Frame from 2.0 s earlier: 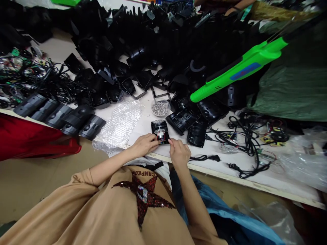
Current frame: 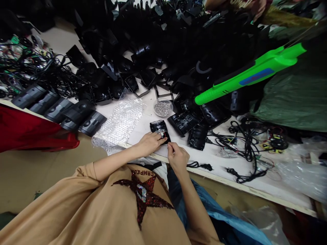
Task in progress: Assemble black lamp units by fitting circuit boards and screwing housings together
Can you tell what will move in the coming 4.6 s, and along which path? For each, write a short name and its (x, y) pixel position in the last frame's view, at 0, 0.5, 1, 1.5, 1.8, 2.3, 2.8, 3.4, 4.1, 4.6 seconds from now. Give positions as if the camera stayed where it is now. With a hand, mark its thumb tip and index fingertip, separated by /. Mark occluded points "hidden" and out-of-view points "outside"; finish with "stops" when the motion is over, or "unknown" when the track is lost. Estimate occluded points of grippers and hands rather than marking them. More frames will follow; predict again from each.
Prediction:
black lamp housing with circuit board and cord: (160, 131) (161, 131) (163, 132) (163, 132) (163, 132) (163, 132) (163, 132) (156, 135) stops
curved black housing cover: (235, 101) (235, 101) (235, 101) (235, 101) (238, 95) (247, 113) (180, 136) (166, 138) (162, 136) (162, 136)
left hand: (162, 145)/(167, 139) (162, 145)/(166, 139) (149, 139)/(149, 128) (148, 132)/(148, 120) (146, 129)/(147, 121) (147, 119)/(146, 112) (159, 127)/(157, 118) (151, 133)/(154, 126) (152, 133)/(156, 127) (154, 135)/(156, 127)
right hand: (171, 144)/(168, 144) (169, 146)/(169, 142) (179, 145)/(178, 141) (240, 96)/(242, 96) (233, 97)/(242, 93) (263, 120)/(248, 111) (174, 144)/(189, 129) (160, 146)/(175, 129) (157, 144)/(167, 128) (157, 144)/(169, 128)

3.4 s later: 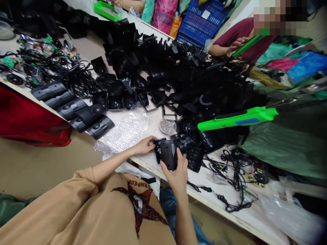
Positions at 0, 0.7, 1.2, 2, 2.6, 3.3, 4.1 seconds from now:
black lamp housing with circuit board and cord: (158, 149) (158, 151) (158, 151) (155, 157) (160, 156) (164, 156) (164, 154)
curved black housing cover: (169, 154) (164, 151) (164, 151) (156, 155) (160, 155) (161, 153) (163, 152)
left hand: (154, 146)/(158, 140) (155, 147)/(159, 141) (157, 149)/(160, 141) (155, 155)/(158, 142) (155, 159)/(168, 148) (156, 157)/(170, 146) (158, 153)/(173, 150)
right hand: (163, 161)/(179, 147) (159, 158)/(171, 145) (159, 158)/(172, 145) (154, 168)/(162, 153) (169, 156)/(170, 149) (166, 160)/(171, 150) (160, 158)/(167, 152)

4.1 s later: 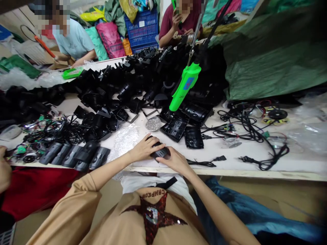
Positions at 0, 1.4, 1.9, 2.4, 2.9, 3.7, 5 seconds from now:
left hand: (155, 153)/(165, 144) (150, 123)/(150, 122) (140, 130)/(141, 131) (141, 146)/(141, 145) (146, 146)/(147, 146) (144, 144)/(142, 141) (149, 122)/(151, 120)
right hand: (158, 157)/(165, 148) (157, 136)/(155, 139) (159, 137)/(154, 138) (160, 142)/(155, 140) (160, 142)/(156, 140) (160, 142)/(156, 140) (170, 138)/(170, 137)

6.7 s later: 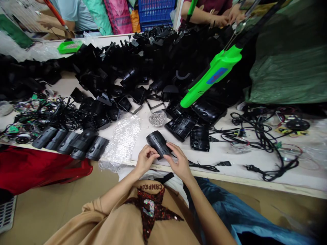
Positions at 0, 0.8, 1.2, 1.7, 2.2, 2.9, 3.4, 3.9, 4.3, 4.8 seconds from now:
black lamp housing with circuit board and cord: (158, 146) (160, 149) (161, 150) (163, 150) (165, 151) (163, 151) (161, 151) stops
curved black housing cover: (159, 144) (161, 148) (162, 149) (164, 149) (166, 151) (164, 150) (161, 150) stops
green electric screwdriver: (212, 76) (207, 79) (206, 101) (223, 123) (183, 133) (187, 123) (175, 121) (158, 119) (165, 121) (164, 128)
left hand: (159, 154)/(157, 154) (155, 154)/(165, 138) (158, 155)/(162, 141) (162, 157)/(160, 143) (160, 159)/(162, 142) (160, 162)/(162, 138) (156, 162)/(156, 141) stops

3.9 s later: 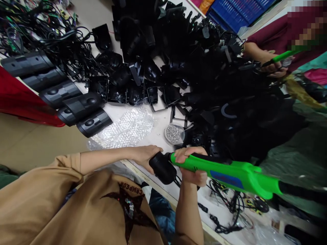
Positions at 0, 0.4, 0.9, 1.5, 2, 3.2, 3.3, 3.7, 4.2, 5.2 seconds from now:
green electric screwdriver: (225, 174) (244, 195) (249, 213) (224, 171) hidden outside outside outside outside outside
left hand: (153, 177)/(163, 153) (153, 177)/(163, 155) (153, 177)/(164, 156) (155, 178)/(164, 158) (155, 177)/(165, 153) (154, 172)/(166, 154) (153, 171)/(166, 155) (154, 171)/(166, 156) (155, 170)/(165, 158) (164, 152)/(157, 151)
right hand: (201, 171)/(187, 154) (218, 188)/(205, 158) (225, 208)/(208, 170) (205, 173)/(190, 156) unknown

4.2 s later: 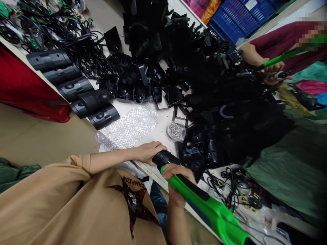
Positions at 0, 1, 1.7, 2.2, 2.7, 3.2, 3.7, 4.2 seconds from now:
green electric screwdriver: (204, 204) outside outside (264, 179) (307, 170) (307, 170) (307, 170) (293, 159)
left hand: (158, 163)/(168, 151) (167, 145)/(160, 146) (165, 147)/(160, 143) (161, 163)/(163, 141) (164, 167)/(168, 144) (169, 167)/(174, 152) (160, 172)/(171, 155) (153, 156)/(166, 150)
right hand: (180, 204)/(175, 173) (244, 230)/(234, 191) (226, 209)/(229, 192) (229, 157)/(240, 156) (163, 166)/(175, 153) (164, 166)/(176, 154) (162, 168)/(173, 156) (252, 145)/(273, 135)

